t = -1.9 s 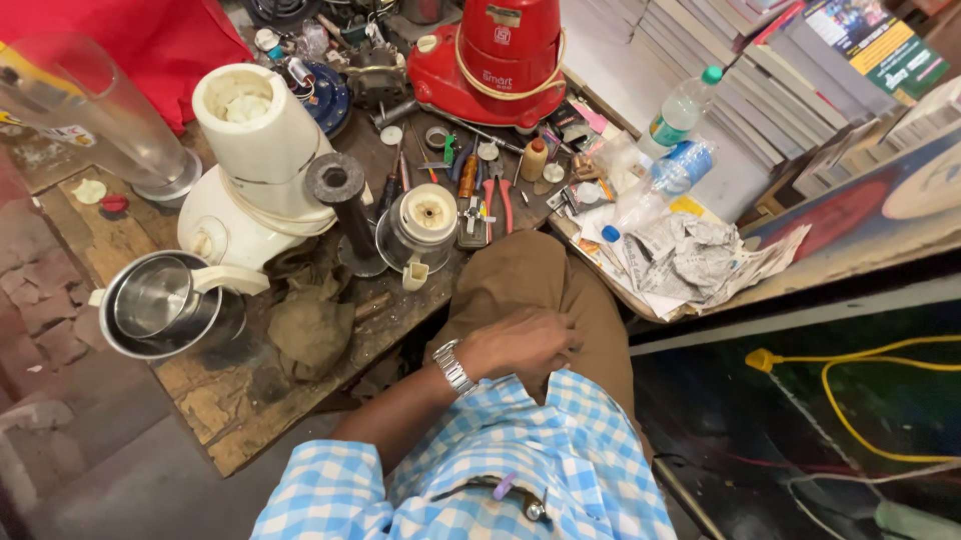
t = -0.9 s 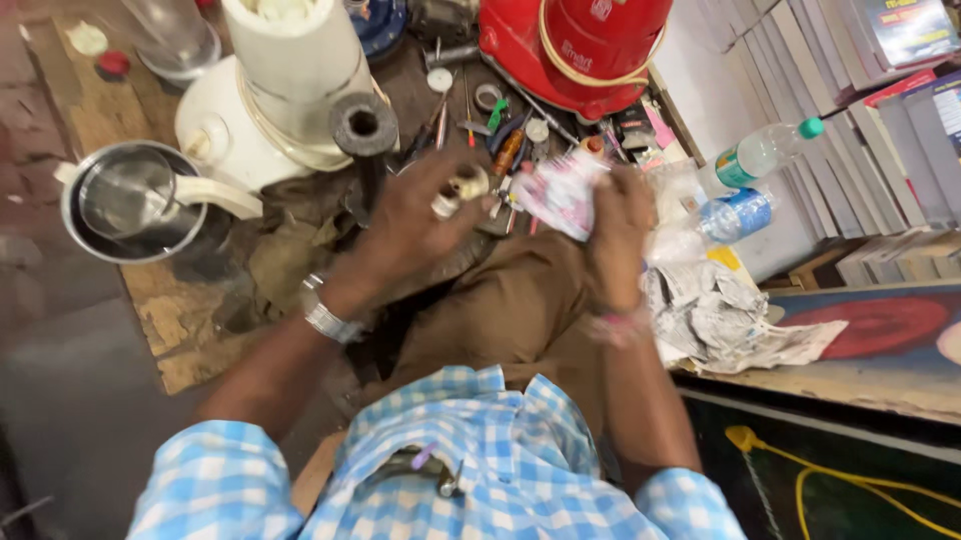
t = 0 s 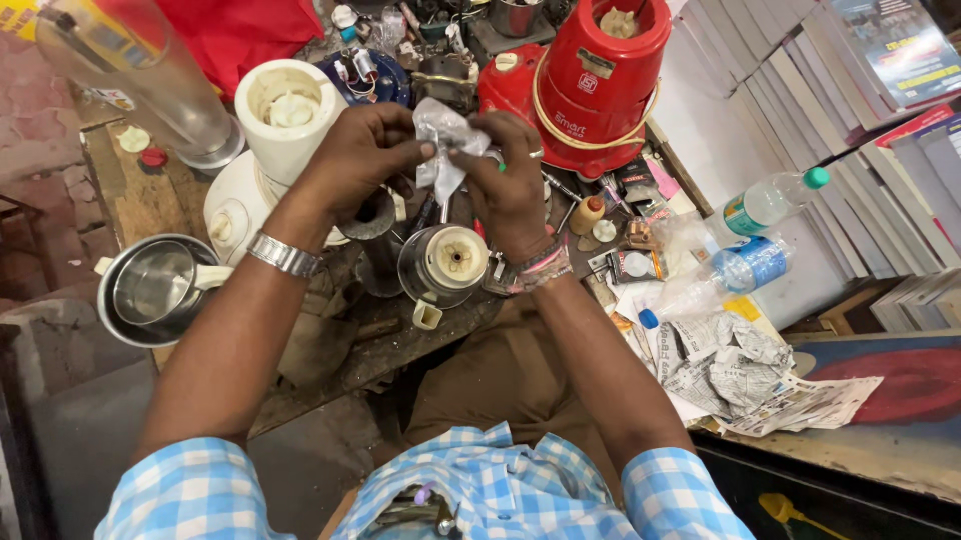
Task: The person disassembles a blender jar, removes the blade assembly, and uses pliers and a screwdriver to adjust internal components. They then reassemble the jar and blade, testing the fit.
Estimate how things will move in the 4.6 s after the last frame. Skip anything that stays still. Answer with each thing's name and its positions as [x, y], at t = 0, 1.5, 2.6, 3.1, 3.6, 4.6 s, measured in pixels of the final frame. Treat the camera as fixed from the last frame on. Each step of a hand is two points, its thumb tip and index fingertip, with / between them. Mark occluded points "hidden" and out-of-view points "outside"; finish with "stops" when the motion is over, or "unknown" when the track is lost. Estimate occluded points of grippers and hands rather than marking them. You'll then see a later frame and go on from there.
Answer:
metal blender blade: hidden [449, 144] [441, 155] [426, 145] [443, 147] [454, 153]
small white plastic packet: [444, 145] [465, 158] [462, 175] [490, 176] stops
short steel blade shaft: hidden hidden hidden hidden [536, 200] [472, 164]
left hand: [429, 141]/[436, 137] [441, 157]/[443, 125] [448, 170]/[448, 146] [436, 159]/[430, 128] [446, 167]/[438, 141] [446, 171]/[447, 164]
right hand: [476, 165]/[469, 144] [471, 149]/[460, 143] [461, 172]/[454, 170] [524, 210]/[526, 194] [542, 216]/[537, 200] [472, 168]/[464, 153]

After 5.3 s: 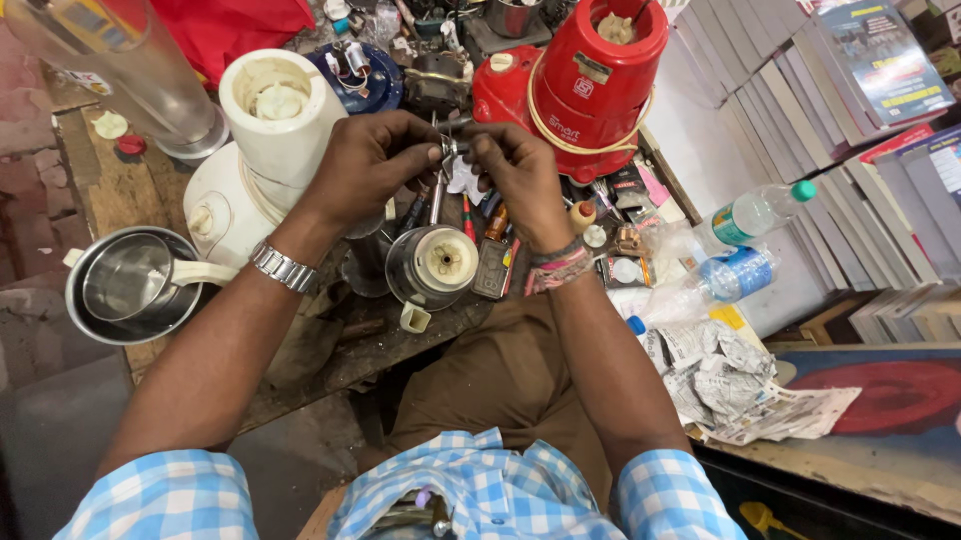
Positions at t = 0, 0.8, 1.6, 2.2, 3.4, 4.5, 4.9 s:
metal blender blade: [447, 145] [440, 146] [436, 139] [425, 149] [421, 141] [440, 131] [437, 135]
red-handled pliers: [517, 262] hidden hidden [526, 247] [534, 193] [475, 197] [474, 188]
left hand: [433, 151]/[438, 148] [437, 148]/[437, 129] [432, 142]/[432, 141] [426, 140]/[422, 136] [418, 125]/[414, 127] [438, 128]/[429, 121] [429, 113]/[422, 122]
right hand: [471, 150]/[467, 135] [459, 151]/[450, 144] [449, 164]/[450, 147] [532, 266]/[538, 252] [525, 233]/[520, 212] [474, 259]/[466, 213] [475, 254]/[468, 207]

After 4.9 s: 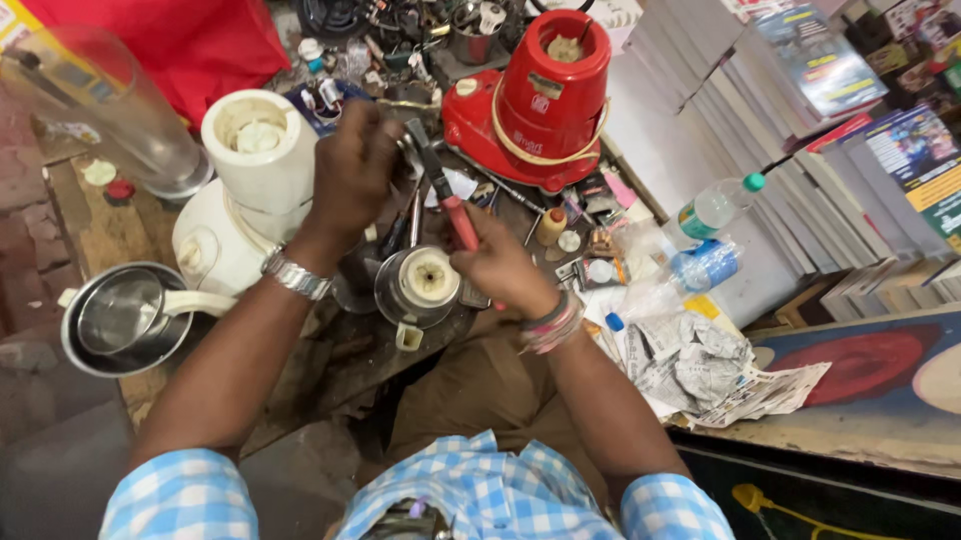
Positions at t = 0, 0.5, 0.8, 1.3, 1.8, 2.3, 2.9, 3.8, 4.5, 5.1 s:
metal blender blade: [405, 150] [421, 151] [414, 163] [428, 157] [423, 166] [425, 164] [424, 167] [424, 175] [447, 246] [445, 257]
red-handled pliers: [446, 198] [470, 214] [463, 214] [468, 221] [465, 228] [463, 230] [463, 231] [475, 236] [503, 223] [478, 230]
left hand: [396, 131]/[390, 139] [424, 146]/[427, 140] [415, 147]/[420, 152] [423, 142]/[420, 141] [419, 150]/[428, 164] [423, 152]/[429, 166] [423, 158]/[428, 168] [426, 153]/[422, 173] [454, 256]/[453, 232] [453, 271]/[448, 217]
right hand: [452, 261]/[442, 217] [478, 268]/[463, 225] [476, 266]/[474, 214] [468, 277]/[456, 240] [474, 284]/[464, 241] [469, 290]/[461, 253] [472, 289]/[465, 248] [456, 298]/[451, 252] [488, 248]/[501, 226] [466, 265]/[466, 246]

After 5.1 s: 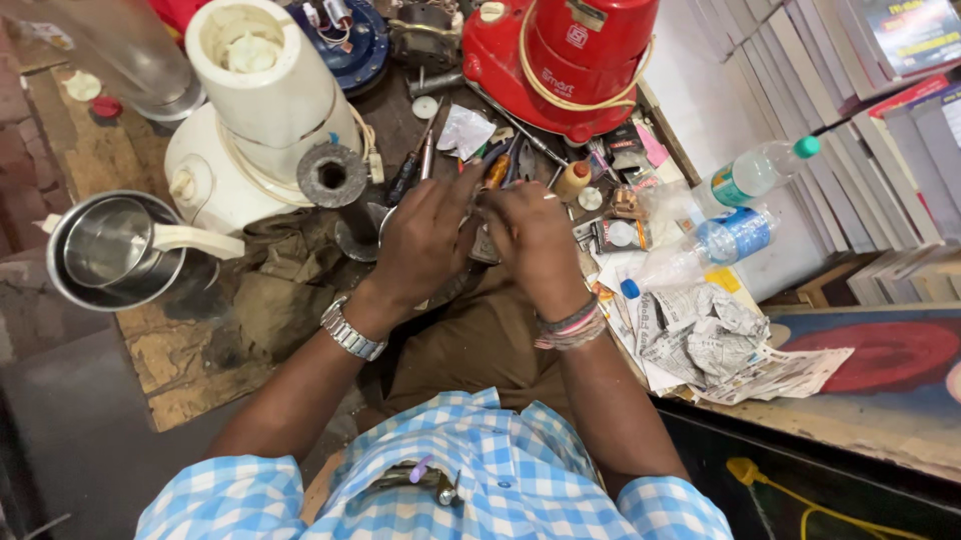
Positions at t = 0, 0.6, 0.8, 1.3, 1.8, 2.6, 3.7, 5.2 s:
small steel blender jar with cream base and handle: [438, 248] [438, 248] [438, 248] [438, 248] [416, 239] [508, 226] [461, 226] [459, 248]
metal blender blade: [463, 205] [459, 221] [454, 221] [378, 240] [386, 232] [488, 219] hidden hidden
short steel blade shaft: [445, 208] [445, 222] [436, 226] [415, 235] hidden hidden hidden [479, 231]
left hand: [472, 221]/[472, 161] [452, 237]/[457, 203] [441, 231]/[450, 216] [386, 237]/[396, 258] [374, 239]/[386, 249] [470, 232]/[465, 216] [475, 220]/[475, 215] [447, 210]/[484, 201]
right hand: [486, 215]/[487, 194] [478, 227]/[472, 212] [474, 230]/[470, 213] [522, 244]/[519, 228] [432, 272]/[430, 203] [526, 203]/[495, 194] [523, 207]/[499, 190] [451, 273]/[524, 166]

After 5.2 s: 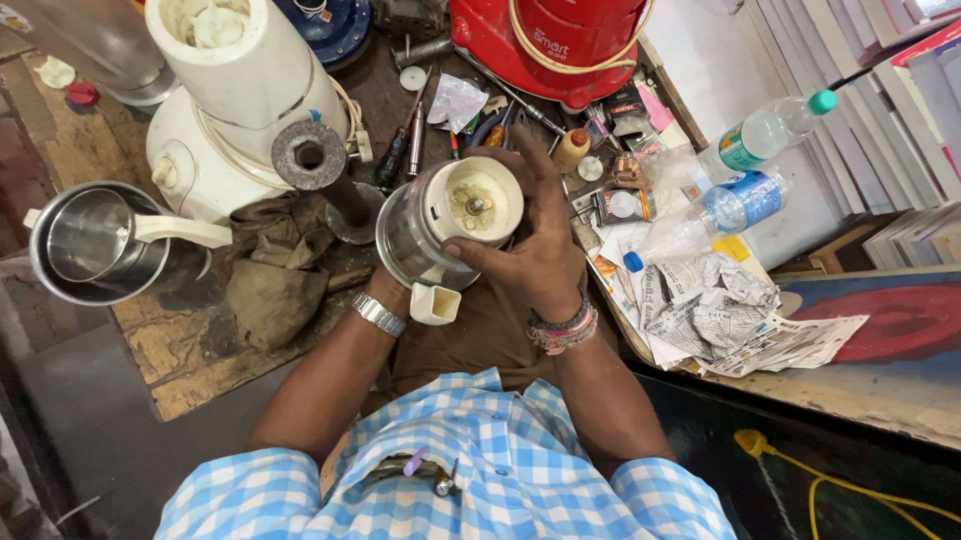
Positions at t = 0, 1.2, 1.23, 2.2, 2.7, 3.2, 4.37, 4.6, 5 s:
small steel blender jar with cream base and handle: [447, 222] [445, 220] [445, 220] [527, 194] [510, 194] [505, 201] [449, 253] [448, 252] [449, 244]
short steel blade shaft: [476, 204] [470, 205] [469, 205] hidden hidden hidden [478, 237] [477, 235] [480, 228]
left hand: [444, 183]/[482, 172] [461, 205]/[484, 175] [462, 205]/[484, 175] [482, 252]/[471, 187] [478, 262]/[464, 220] [475, 256]/[462, 221] [483, 245]/[497, 207] [492, 259]/[499, 207] [485, 256]/[497, 205]
right hand: [446, 250]/[520, 131] [441, 246]/[515, 127] [441, 246]/[514, 126] [526, 159]/[494, 145] [523, 158]/[490, 145] [527, 160]/[491, 149] [454, 287]/[526, 169] [452, 283]/[524, 168] [453, 271]/[524, 166]

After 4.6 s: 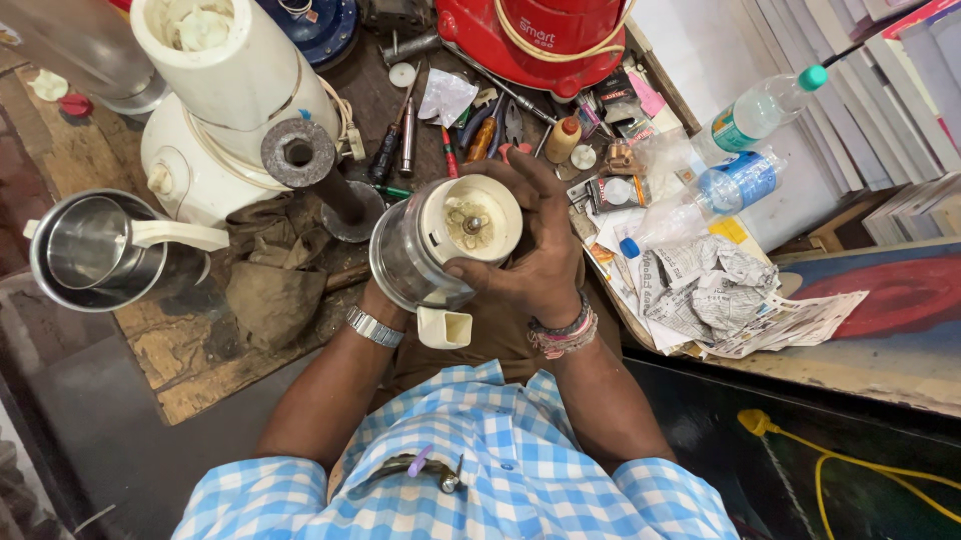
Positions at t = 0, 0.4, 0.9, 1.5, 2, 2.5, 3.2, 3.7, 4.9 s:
left hand: [490, 247]/[494, 196] [482, 244]/[492, 194] [478, 240]/[490, 196] [479, 235]/[488, 194] [463, 211]/[486, 183] [467, 210]/[490, 169] [486, 228]/[497, 180] [488, 233]/[497, 194] [495, 238]/[497, 220]
right hand: [450, 270]/[517, 152] [451, 259]/[516, 150] [458, 247]/[517, 146] [453, 291]/[504, 141] [446, 278]/[512, 144] [447, 274]/[516, 141] [450, 272]/[518, 134] [452, 268]/[522, 129] [456, 260]/[532, 120]

